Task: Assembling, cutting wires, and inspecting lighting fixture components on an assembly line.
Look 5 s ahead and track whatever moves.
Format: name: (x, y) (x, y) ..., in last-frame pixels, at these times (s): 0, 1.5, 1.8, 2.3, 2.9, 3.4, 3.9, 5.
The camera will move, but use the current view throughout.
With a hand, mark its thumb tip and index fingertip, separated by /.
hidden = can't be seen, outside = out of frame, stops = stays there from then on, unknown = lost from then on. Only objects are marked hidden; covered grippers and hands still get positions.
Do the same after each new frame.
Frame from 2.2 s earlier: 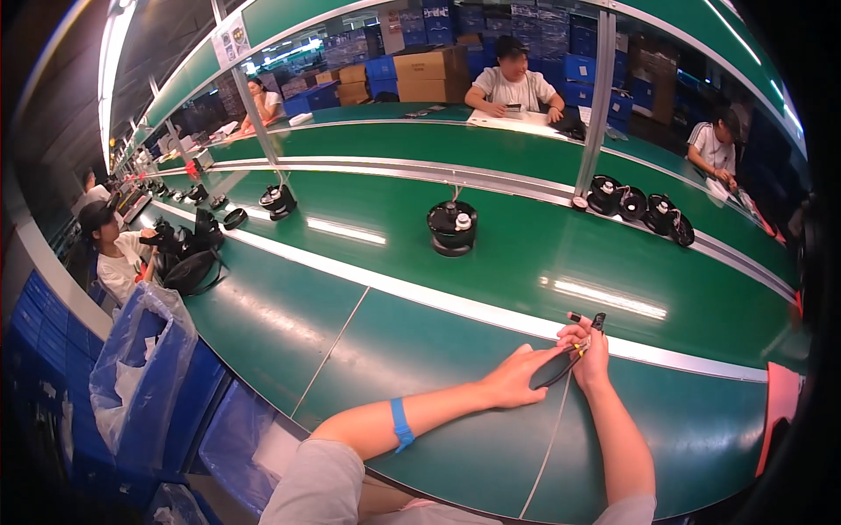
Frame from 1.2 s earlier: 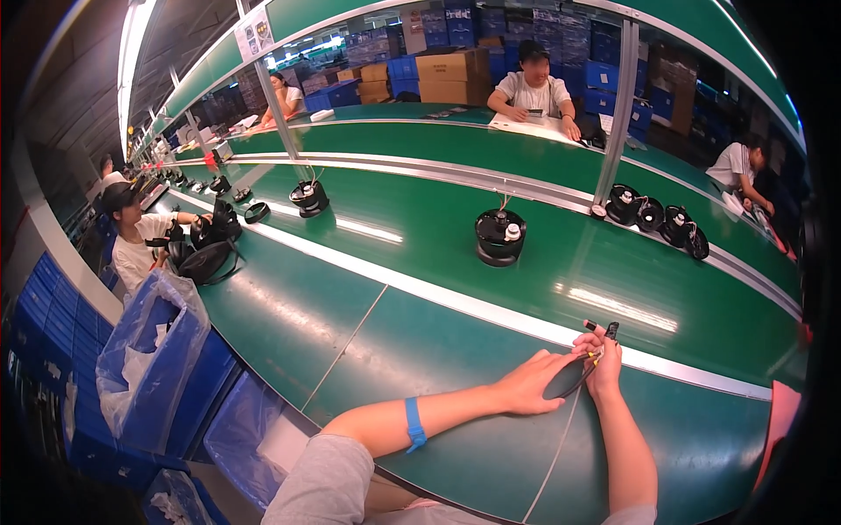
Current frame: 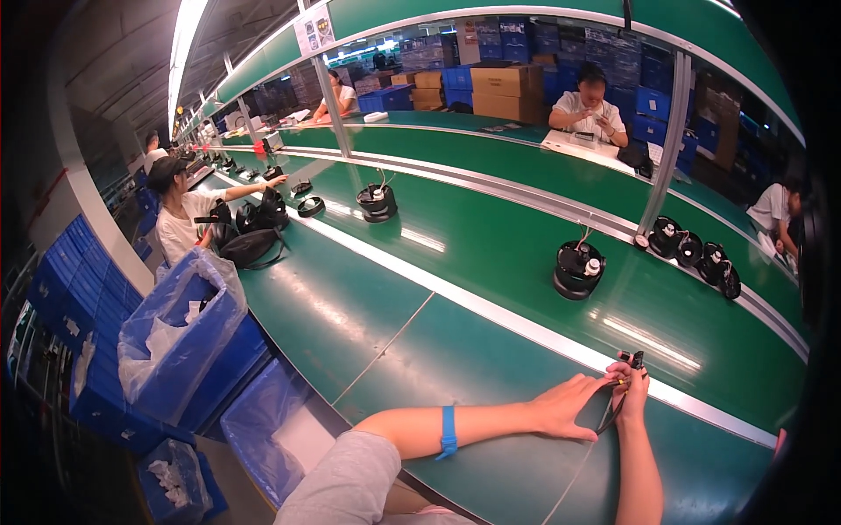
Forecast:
black and yellow cutting pliers: (612, 396) (603, 399) (602, 399) (603, 400) (603, 374) (574, 340) (574, 344) (568, 345)
round black light fixture with wires: (578, 269) (578, 269) (578, 269) (578, 269) (578, 269) (578, 269) (676, 338) (675, 503)
left hand: (590, 438)/(608, 377) (580, 430)/(601, 389) (578, 430)/(597, 389) (582, 434)/(604, 386) (584, 405)/(594, 358) (572, 377)/(577, 359) (581, 364)/(581, 362) (573, 370)/(575, 364)
right hand: (634, 360)/(621, 355) (636, 362)/(616, 356) (630, 363)/(607, 361) (632, 366)/(612, 362) (648, 361)/(634, 349) (687, 297)/(680, 288) (698, 341)/(700, 327) (688, 516)/(699, 499)

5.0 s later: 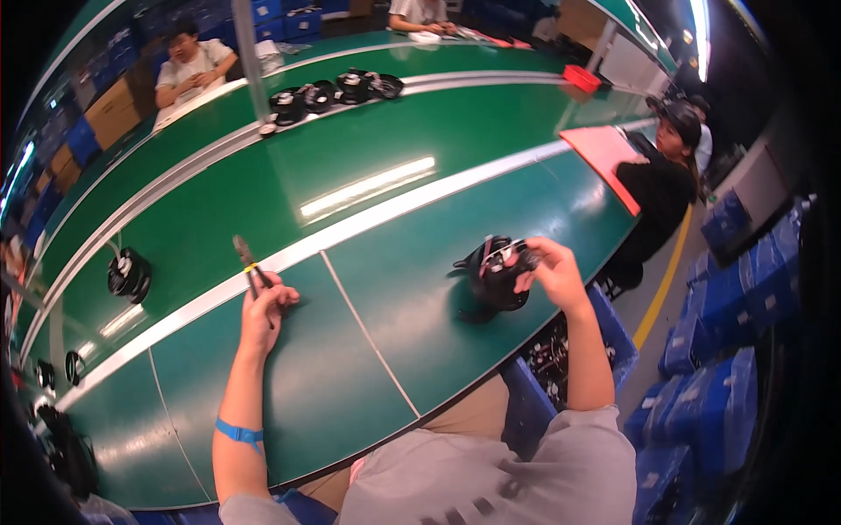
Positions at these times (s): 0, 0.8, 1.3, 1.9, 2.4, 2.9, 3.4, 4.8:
black and yellow cutting pliers: (254, 274) (232, 270) (235, 272) (261, 276) (274, 259) (273, 267) (267, 269) (303, 178)
round black light fixture with wires: (499, 273) (595, 305) hidden hidden hidden hidden hidden hidden
round black light fixture with wires: (129, 274) (129, 274) (129, 274) (129, 274) (129, 274) (129, 274) (129, 274) (269, 278)
left hand: (278, 287)/(277, 279) (252, 284)/(253, 279) (259, 287)/(256, 279) (295, 284)/(295, 279) (282, 260)/(299, 261) (260, 268)/(280, 252) (254, 275)/(264, 255) (249, 295)/(248, 276)
right hand: (532, 263)/(524, 246) (568, 298)/(569, 290) (503, 299)/(504, 286) (592, 309)/(595, 302) (351, 266)/(339, 240) (301, 284)/(281, 257) (291, 284)/(277, 300) (322, 191)/(305, 186)

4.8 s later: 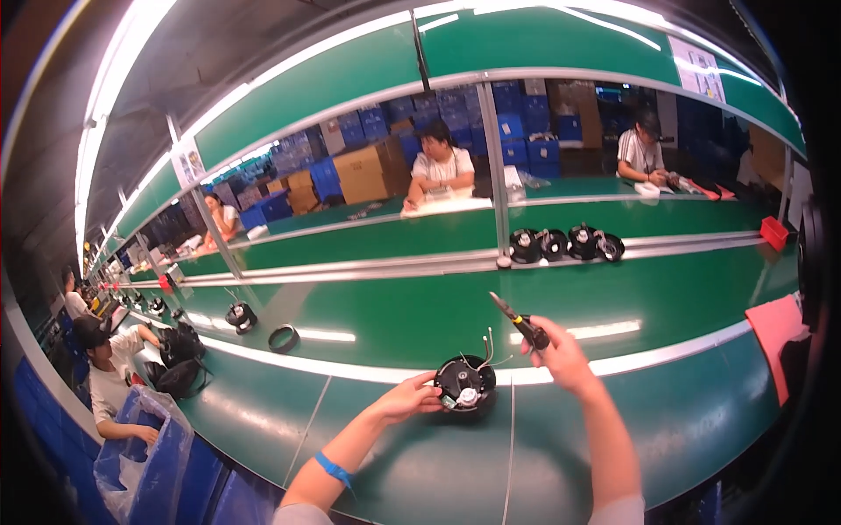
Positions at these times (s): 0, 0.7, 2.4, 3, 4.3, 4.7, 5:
black and yellow cutting pliers: (522, 324) (510, 408) (501, 398) (522, 376) (514, 383) (527, 377) (535, 361)
round black light fixture with wires: (464, 386) (472, 434) stops
black plastic ring: (282, 339) (282, 339) (282, 339) (282, 339) (225, 380) (212, 374) (212, 374)
left hand: (439, 389)/(446, 375) (464, 411)/(466, 402) (453, 391)/(458, 382) (417, 379)/(412, 376) (269, 395)/(244, 376) (453, 412)/(463, 395) (465, 391)/(467, 393)
right hand: (532, 340)/(521, 331) (536, 422)/(531, 398) (520, 416)/(521, 393) (550, 392)/(549, 363) (544, 395)/(542, 367) (555, 390)/(554, 356) (565, 379)/(564, 342)

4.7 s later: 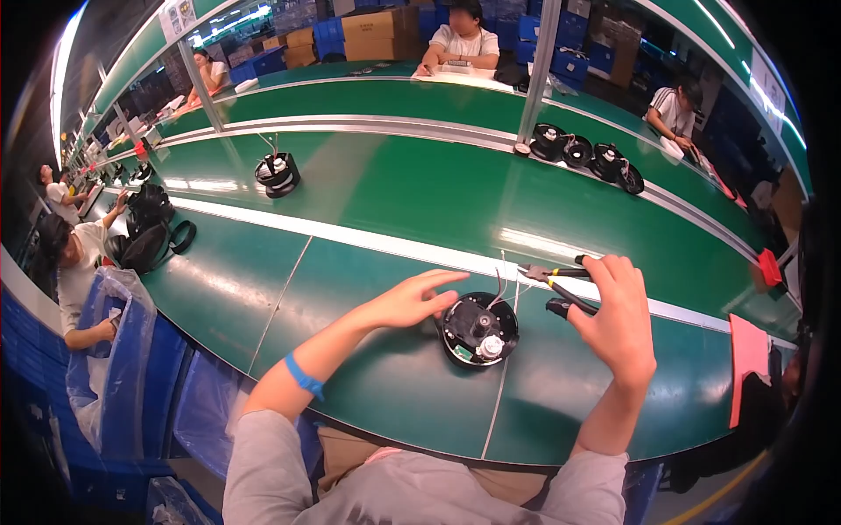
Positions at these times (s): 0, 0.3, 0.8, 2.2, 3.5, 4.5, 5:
black and yellow cutting pliers: (555, 280) (567, 264) (523, 251) (516, 254) stops
left hand: (455, 299)/(467, 281) (466, 277)/(466, 279) (452, 321)/(466, 283) (437, 328)/(470, 285) (424, 329)/(469, 286) (460, 297)/(465, 293) (446, 246)/(453, 251)
right hand: (580, 304)/(591, 266) (592, 296)/(605, 255) (535, 256)/(526, 258) (529, 259)/(508, 268) (521, 261)/(505, 270) (530, 258)/(510, 269) (521, 260)/(505, 270)

